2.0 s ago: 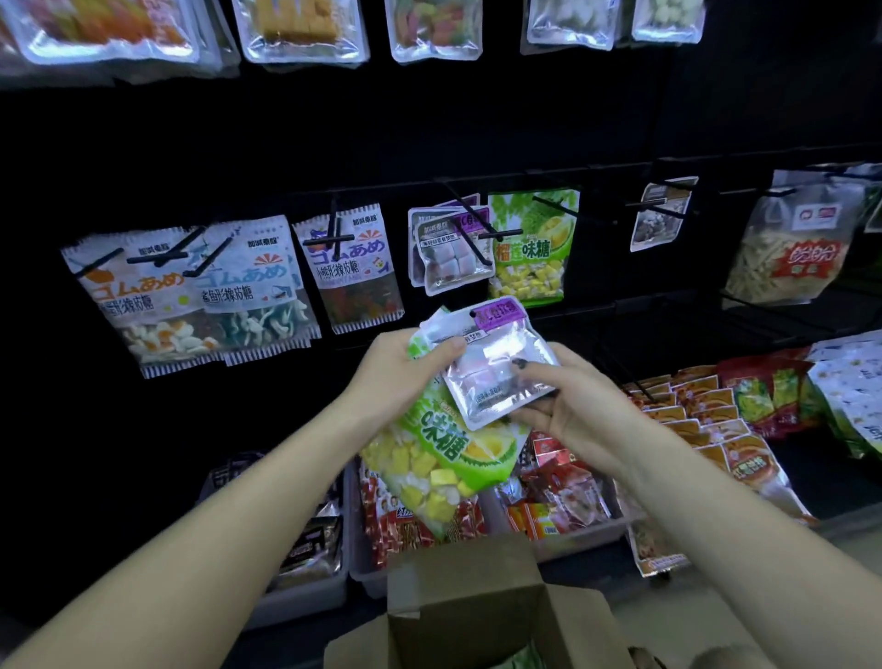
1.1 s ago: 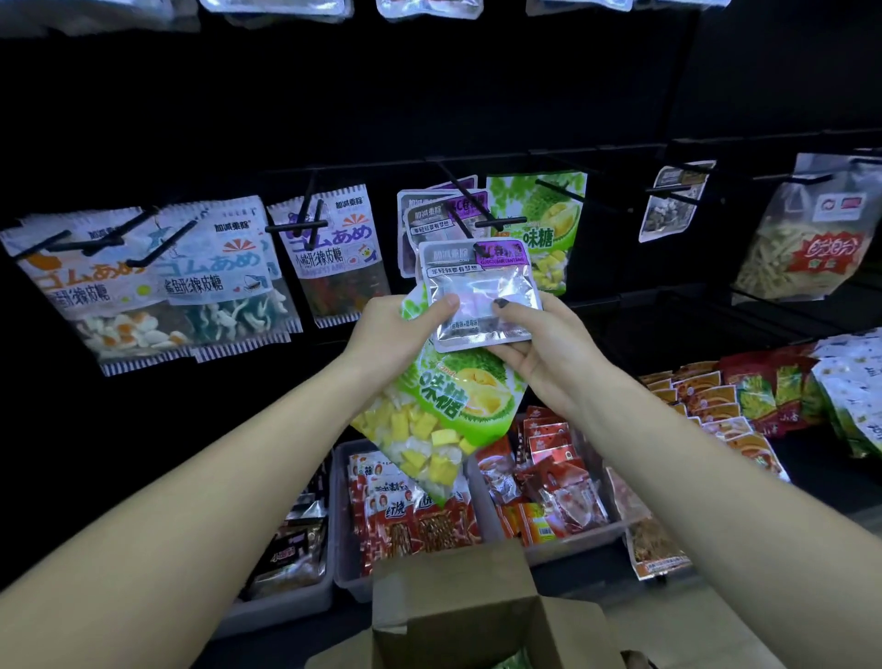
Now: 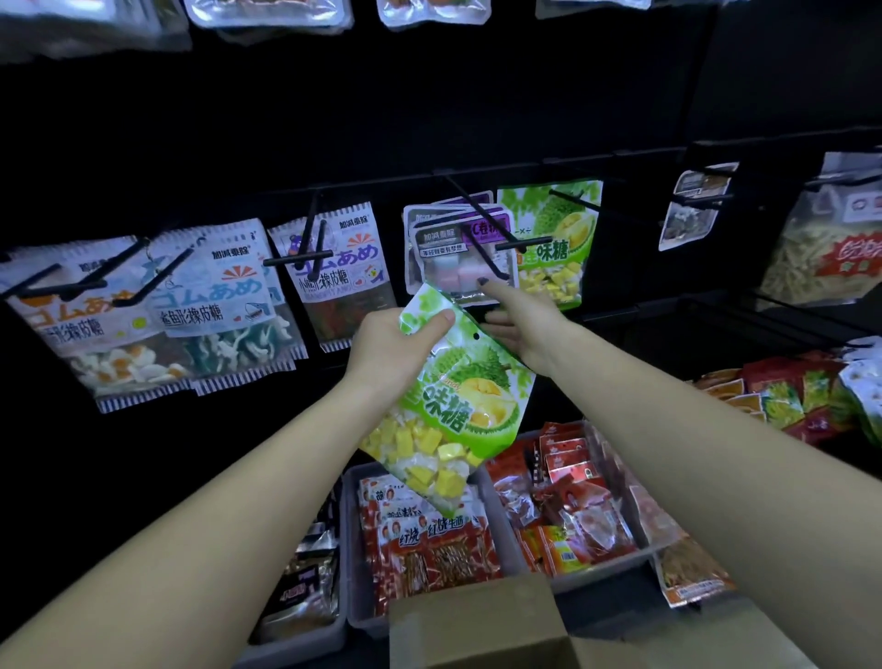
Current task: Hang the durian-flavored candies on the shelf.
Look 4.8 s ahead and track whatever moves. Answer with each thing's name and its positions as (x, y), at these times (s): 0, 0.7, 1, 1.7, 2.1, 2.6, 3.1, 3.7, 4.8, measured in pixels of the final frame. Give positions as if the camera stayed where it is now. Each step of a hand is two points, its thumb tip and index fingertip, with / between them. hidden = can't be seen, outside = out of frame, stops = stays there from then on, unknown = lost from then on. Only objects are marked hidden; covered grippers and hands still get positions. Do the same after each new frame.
green durian candy bag: (449, 400) (607, 412) (654, 371) (636, 310) (635, 308) (633, 303) (606, 296) (553, 253) (553, 240)
left hand: (446, 309)/(435, 346) (576, 317)/(577, 361) (600, 278)/(622, 312) (588, 233)/(602, 249) (586, 243)/(575, 249) (576, 240)/(590, 277) (561, 237)/(573, 263) (509, 210)/(504, 218) (497, 557)/(471, 547)
right hand: (476, 278)/(503, 293) (665, 374)/(647, 369) (719, 334)/(699, 332) (688, 262)/(682, 268) (691, 264)/(687, 273) (687, 260)/(687, 268) (649, 257)/(644, 260) (579, 222)/(581, 228) (531, 550)/(535, 544)

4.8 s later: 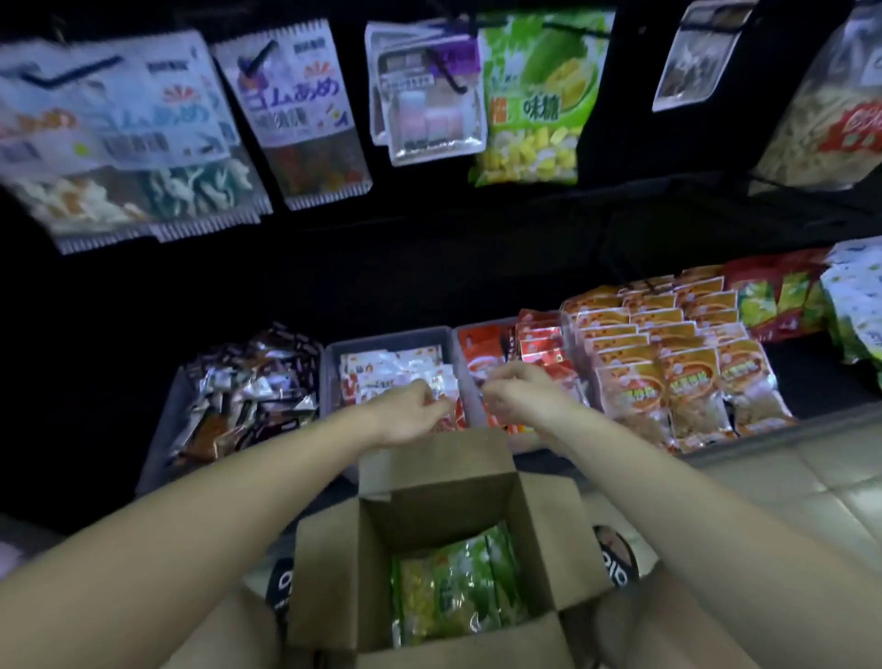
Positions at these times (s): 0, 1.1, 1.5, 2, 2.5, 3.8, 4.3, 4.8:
green durian candy bag: hidden hidden hidden hidden (539, 620) (713, 78) (690, 25) (672, 25)
green durian candy bag: (458, 586) (452, 586) (450, 586) (440, 574) (430, 605) (644, 267) (650, 187) (639, 181)
left hand: (452, 397)/(432, 395) (374, 538)/(401, 465) (380, 542)/(402, 465) (397, 547)/(410, 466) (477, 534)/(473, 483) (594, 198)/(592, 180) (608, 141)/(592, 139) (595, 143)/(588, 136)
right hand: (485, 394)/(489, 389) (457, 586)/(473, 527) (466, 566)/(474, 539) (444, 548)/(429, 540) (477, 500)/(443, 474) (666, 225)/(686, 170) (675, 159)/(735, 57) (665, 159)/(715, 61)

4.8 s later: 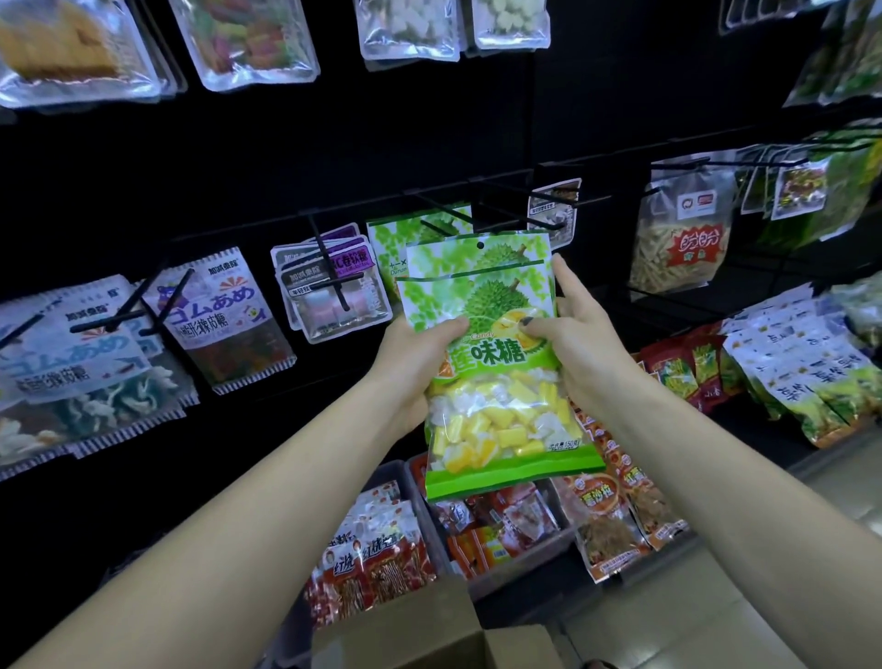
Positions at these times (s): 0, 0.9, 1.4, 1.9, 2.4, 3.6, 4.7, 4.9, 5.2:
green durian candy bag: (481, 273) (436, 256) (420, 245) (426, 262) (426, 262) (426, 262) hidden hidden hidden
green durian candy bag: (493, 375) (458, 330) (442, 308) (457, 353) (474, 406) (492, 340) (436, 287) (437, 289) (433, 279)
left hand: (468, 325)/(463, 318) (435, 294)/(423, 302) (424, 273)/(411, 293) (430, 299)/(413, 326) (444, 343)/(432, 374) (432, 256)/(397, 254) (379, 257)/(373, 261) (385, 281)/(375, 267) (393, 441)/(394, 415)
right hand: (525, 332)/(541, 256) (477, 299)/(490, 243) (455, 282)/(469, 235) (477, 327)/(496, 293) (498, 366)/(495, 328) (526, 293)/(520, 268) (470, 247)/(471, 251) (479, 266)/(497, 266) (452, 425)/(467, 406)

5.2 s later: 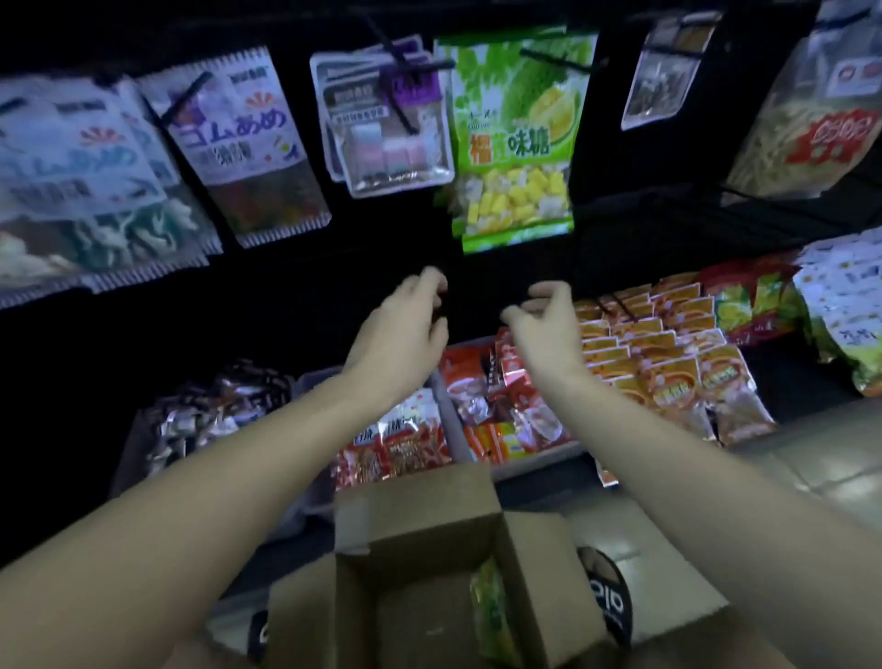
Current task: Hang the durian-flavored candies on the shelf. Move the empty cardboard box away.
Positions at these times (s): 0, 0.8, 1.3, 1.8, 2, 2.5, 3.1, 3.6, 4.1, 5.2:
green durian candy bag: (492, 611) (458, 613) (443, 614) (447, 598) (490, 529) (598, 282) (622, 175) (599, 178) (553, 150) (521, 161)
open cardboard box: (430, 593) (430, 593) (430, 593) (430, 593) (430, 593) (430, 593) (430, 593) (430, 593) (430, 593) (426, 653)
left hand: (440, 320)/(443, 292) (378, 541)/(401, 519) (388, 547)/(404, 507) (429, 518)/(436, 508) (457, 415)/(474, 408) (544, 162)/(497, 159) (562, 85)/(504, 100) (554, 90)/(497, 107) (487, 106)/(454, 106) (362, 577)/(318, 516)
right hand: (505, 313)/(524, 295) (460, 608)/(463, 566) (471, 596)/(465, 601) (492, 517)/(479, 500) (533, 414)/(544, 381) (622, 250)/(606, 238) (640, 143)/(629, 143) (618, 145)/(611, 148) (568, 111)/(584, 119) (471, 557)/(496, 522)

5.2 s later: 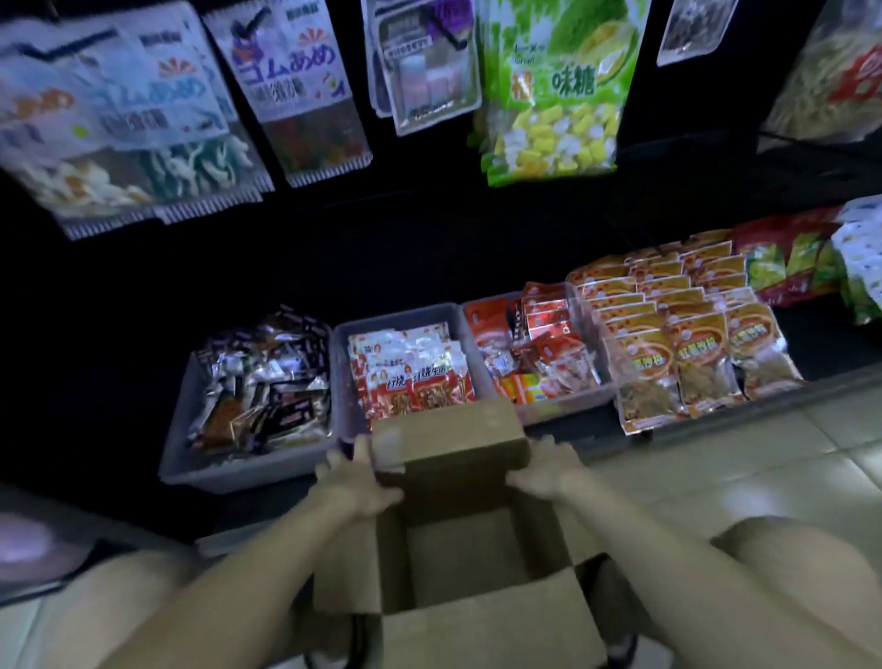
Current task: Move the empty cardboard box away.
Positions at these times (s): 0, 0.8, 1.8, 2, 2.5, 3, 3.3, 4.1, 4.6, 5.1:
open cardboard box: (462, 538) (332, 619) outside outside hidden hidden hidden hidden outside outside
left hand: (401, 485)/(360, 435) (260, 567)/(253, 557) outside outside unknown
right hand: (501, 471)/(523, 448) (452, 500)/(457, 482) (205, 515)/(215, 513) (20, 536)/(52, 519) unknown

